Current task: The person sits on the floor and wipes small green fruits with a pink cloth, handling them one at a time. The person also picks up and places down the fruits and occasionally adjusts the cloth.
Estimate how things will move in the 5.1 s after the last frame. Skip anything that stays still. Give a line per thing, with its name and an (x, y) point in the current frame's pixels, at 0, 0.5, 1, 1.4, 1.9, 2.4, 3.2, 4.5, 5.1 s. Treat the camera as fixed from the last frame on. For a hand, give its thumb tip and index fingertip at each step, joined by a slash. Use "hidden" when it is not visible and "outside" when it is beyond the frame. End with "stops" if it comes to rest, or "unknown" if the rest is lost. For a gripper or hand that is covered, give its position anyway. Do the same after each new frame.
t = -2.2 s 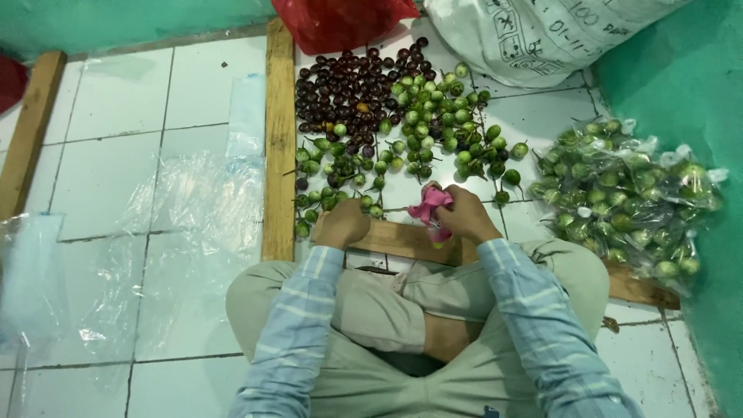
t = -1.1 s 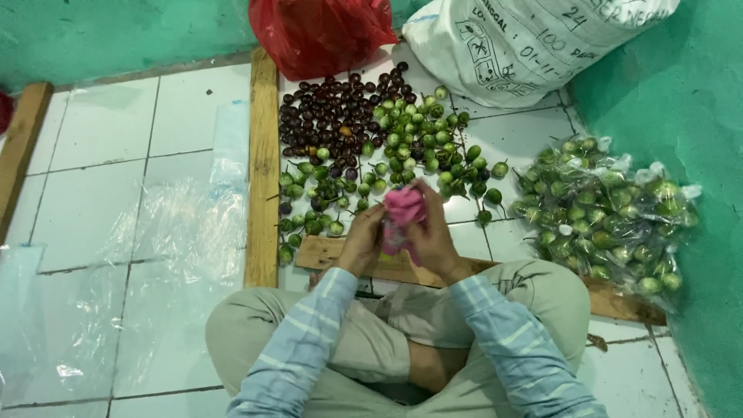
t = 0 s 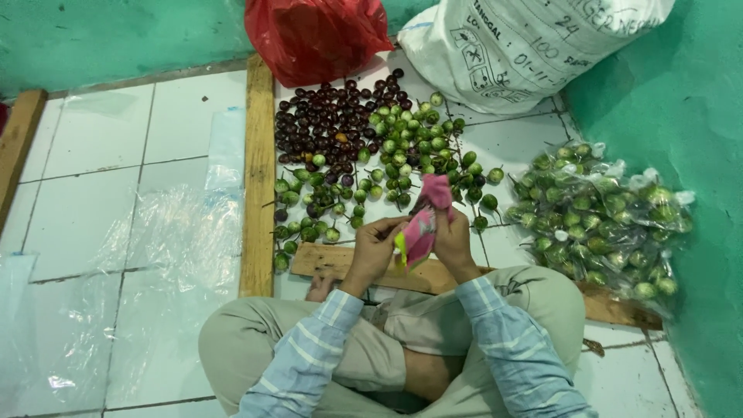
pink cloth: (423, 221) (413, 217) (409, 221) (396, 237) (413, 215) (439, 209) (453, 213) (467, 203) (417, 206)
small green fruit: hidden hidden hidden hidden hidden (396, 234) (385, 255) (428, 240) hidden
left hand: (406, 223)/(411, 216) (405, 222)/(406, 218) (390, 216)/(390, 211) (385, 223)/(394, 220) (392, 242)/(380, 199) (401, 244)/(391, 209) (387, 262)/(380, 242) (419, 259)/(412, 240) (416, 228)/(412, 194)
right hand: (439, 204)/(427, 224) (414, 208)/(409, 217) (403, 222)/(400, 224) (395, 230)/(410, 235) (381, 230)/(389, 222) (423, 199)/(425, 202) (437, 197)/(440, 204) (463, 186)/(462, 199) (404, 220)/(412, 216)

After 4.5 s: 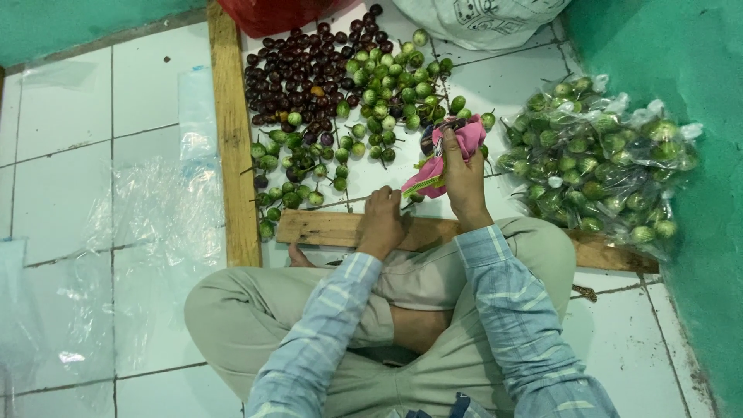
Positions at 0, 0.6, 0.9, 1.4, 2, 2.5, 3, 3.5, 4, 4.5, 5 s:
pink cloth: (448, 153) (397, 160) (384, 170) (391, 178) (393, 170) (391, 173) (424, 167) (423, 163) (405, 176) (390, 175) (394, 174)
small green fruit: hidden hidden hidden hidden hidden hidden (371, 208) (389, 202) (381, 199) stops
left hand: (407, 217)/(399, 197) (398, 184)/(392, 147) (381, 207)/(371, 157) (378, 191)/(378, 169) (368, 175)/(379, 179) (373, 186)/(379, 191) (381, 206)/(374, 201) (388, 215)/(390, 195) (350, 184)/(331, 176) (394, 178)/(379, 160) (377, 184)/(374, 169)
right hand: (442, 135)/(443, 149) (383, 176)/(393, 172) (380, 177)/(387, 183) (377, 176)/(373, 178) (371, 183)/(369, 184) (377, 169)/(393, 191) (417, 143)/(417, 175) (426, 139)/(419, 171) (396, 162)/(404, 175) (360, 160)/(365, 170) (388, 153)/(394, 180)

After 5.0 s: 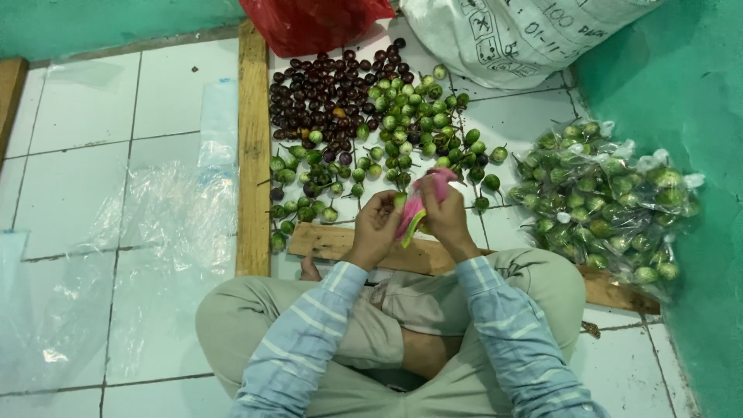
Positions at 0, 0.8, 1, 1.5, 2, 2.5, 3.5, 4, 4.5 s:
pink cloth: (423, 201) (411, 206) (413, 206) (419, 195) (438, 189) (422, 192) (433, 188) (429, 197) (428, 216)
small green fruit: (399, 201) hidden hidden hidden (398, 201) (394, 205) (397, 216) stops
left hand: (402, 208)/(400, 194) (390, 205)/(393, 208) (391, 203)/(393, 202) (400, 210)/(395, 195) (394, 203)/(394, 195) (388, 202)/(392, 202) (395, 219)/(389, 211) (381, 235)/(382, 228) (382, 216)/(378, 215)
right hand: (419, 181)/(420, 206) (408, 199)/(412, 218) (410, 197)/(417, 213) (408, 198)/(407, 204) (426, 171)/(416, 179) (412, 192)/(414, 202) (413, 192)/(417, 197) (413, 196)/(421, 202) (405, 200)/(416, 198)

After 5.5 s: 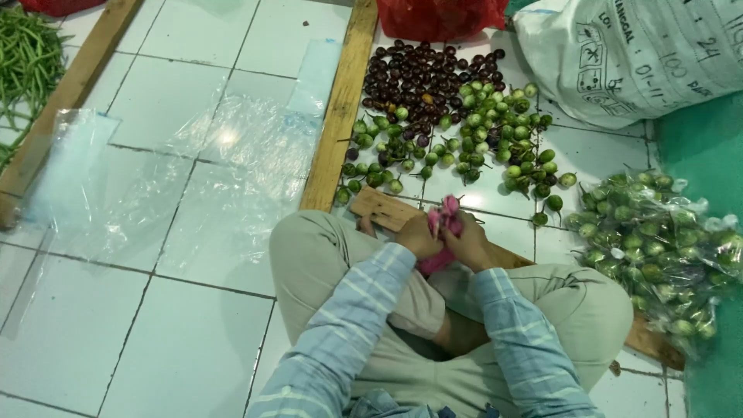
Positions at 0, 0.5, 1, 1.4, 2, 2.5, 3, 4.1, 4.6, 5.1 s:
small clear plastic bag: hidden hidden (257, 194) (266, 200) (316, 154) (402, 133) (472, 160) (442, 136) (453, 150) (458, 156)
left hand: (438, 240)/(435, 241) (373, 201)/(365, 186) (278, 199)/(251, 194) (268, 207)/(270, 211) (281, 200)/(282, 200) (398, 137)/(391, 153) (462, 162)/(459, 165) (425, 135)/(430, 135) (438, 147)/(441, 150) (445, 153)/(449, 148)
right hand: (441, 227)/(449, 209) (440, 218)/(453, 191) (290, 189)/(297, 185) (283, 189)/(293, 189) (295, 168)/(296, 163) (418, 155)/(412, 156) (491, 171)/(483, 172) (431, 217)/(448, 183) (446, 215)/(455, 232) (459, 212)/(464, 203)

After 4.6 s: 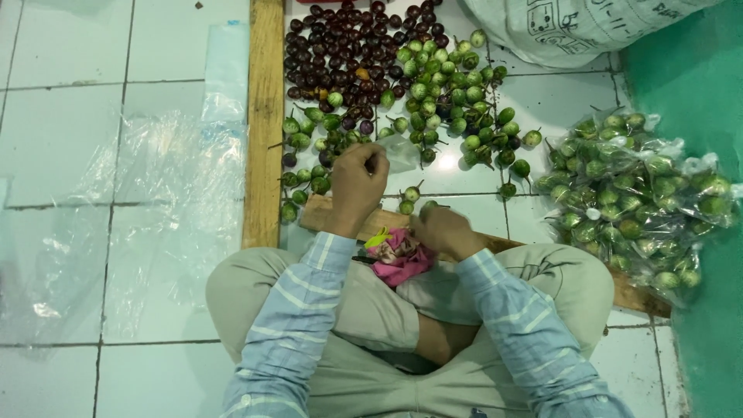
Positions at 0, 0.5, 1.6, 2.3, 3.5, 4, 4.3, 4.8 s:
small green fruit: (428, 209) (424, 202) (403, 180) hidden hidden hidden hidden hidden
small green fruit: (406, 208) (406, 208) (406, 208) (406, 208) (406, 208) (407, 205) (421, 197) hidden
small green fruit: (411, 194) (411, 194) (411, 194) (432, 173) hidden hidden hidden hidden
small clear plastic bag: (398, 153) (405, 159) (408, 177) (404, 180) (393, 178) (396, 181) (408, 184) (411, 183)
left hand: (379, 154)/(385, 153) (388, 160)/(393, 151) (389, 156)/(401, 154) (402, 161)/(406, 158) (381, 152)/(386, 148) (393, 159)/(399, 154) (405, 166)/(409, 162) (409, 166)/(414, 164)
right hand: (409, 217)/(424, 230) (424, 209)/(428, 196) (430, 194)/(420, 176) (426, 182)/(433, 171) (406, 210)/(401, 198) (402, 202)/(407, 192) (420, 187)/(414, 187) (415, 185)/(424, 168)

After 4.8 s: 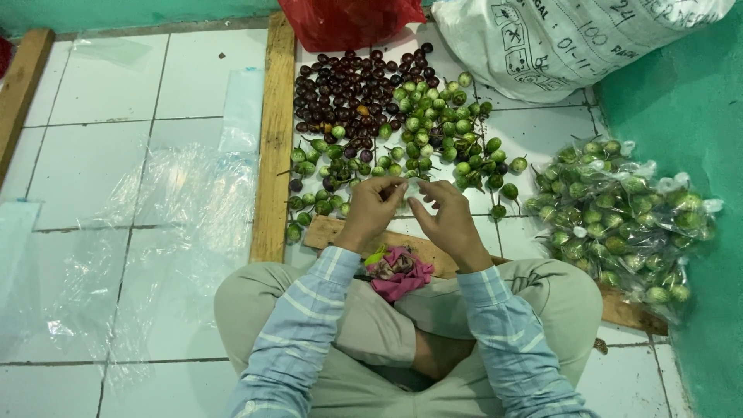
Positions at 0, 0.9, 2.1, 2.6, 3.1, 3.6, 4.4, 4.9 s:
small clear plastic bag: (406, 197) (416, 195) (397, 227) (489, 203) (420, 217) (413, 207) (417, 200) (414, 209)
left hand: (404, 183)/(408, 181) (436, 215)/(442, 197) (395, 222)/(391, 232) (445, 211)/(455, 211) (413, 208)/(416, 205) (409, 194)/(413, 189) (419, 191)/(420, 191) (413, 188)/(415, 194)
right hand: (410, 199)/(418, 185) (419, 193)/(417, 200) (404, 217)/(406, 238) (431, 225)/(435, 240) (420, 198)/(419, 193) (411, 202)/(411, 186) (421, 194)/(435, 183) (418, 196)/(419, 191)

